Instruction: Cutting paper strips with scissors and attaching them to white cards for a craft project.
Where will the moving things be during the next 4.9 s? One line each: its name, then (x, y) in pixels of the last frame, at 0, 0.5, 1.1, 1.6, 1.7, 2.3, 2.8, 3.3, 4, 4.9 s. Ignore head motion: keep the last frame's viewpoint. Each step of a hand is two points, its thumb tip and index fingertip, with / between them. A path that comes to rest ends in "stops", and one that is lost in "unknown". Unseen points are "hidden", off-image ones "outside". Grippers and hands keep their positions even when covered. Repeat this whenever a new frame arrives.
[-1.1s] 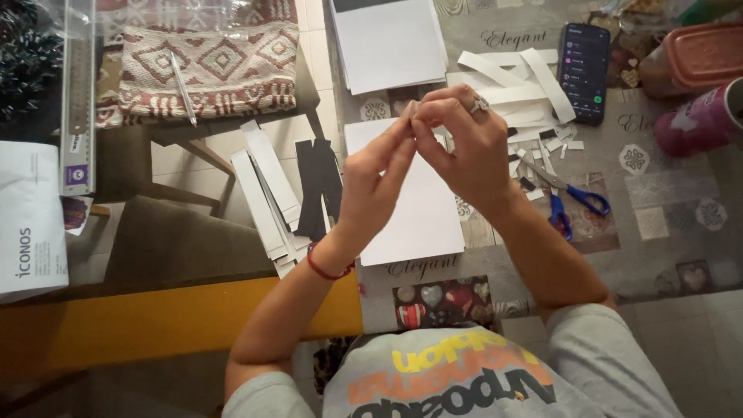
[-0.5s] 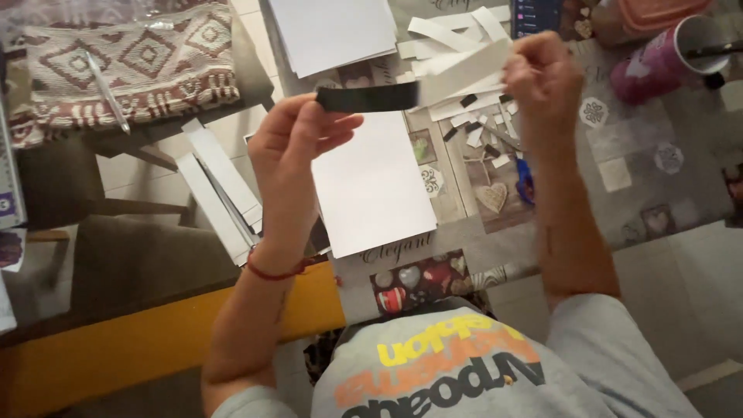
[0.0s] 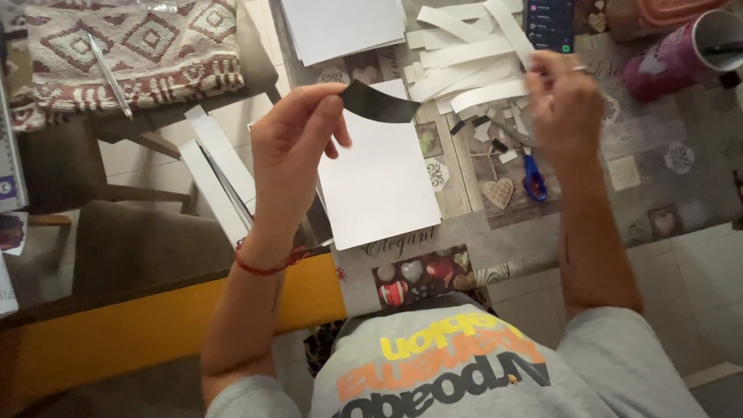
black adhesive strip: (378, 106) (381, 131) (359, 126) stops
left hand: (333, 108)/(347, 93) (322, 141)/(341, 143) (319, 128)/(321, 132) stops
right hand: (532, 73)/(534, 60) (422, 120)/(413, 117) (397, 105)/(399, 111) (402, 106)/(399, 111) (401, 108)/(399, 112) (400, 106)/(401, 97) (400, 108)/(404, 99) stops

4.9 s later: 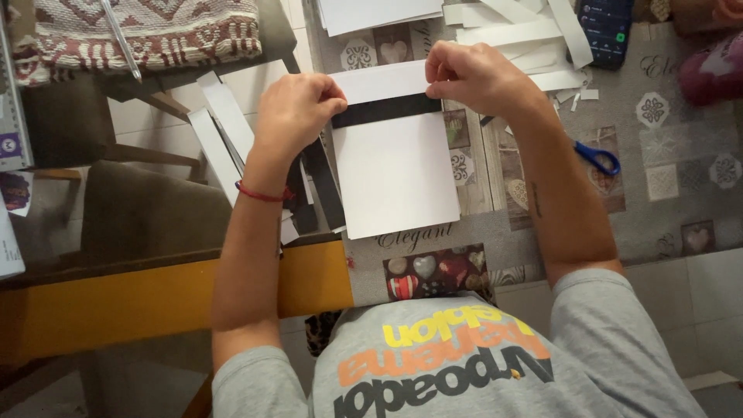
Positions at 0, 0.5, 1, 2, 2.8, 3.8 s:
left hand: (344, 102)/(343, 105) (344, 102)/(344, 107) (345, 101)/(344, 106) (346, 107)/(310, 95) (331, 111)/(333, 106) (299, 83)/(325, 77)
right hand: (431, 93)/(435, 85) (431, 92)/(435, 86) (432, 92)/(435, 85) (402, 105)/(417, 66) (407, 155)/(443, 90) (423, 210)/(415, 205)

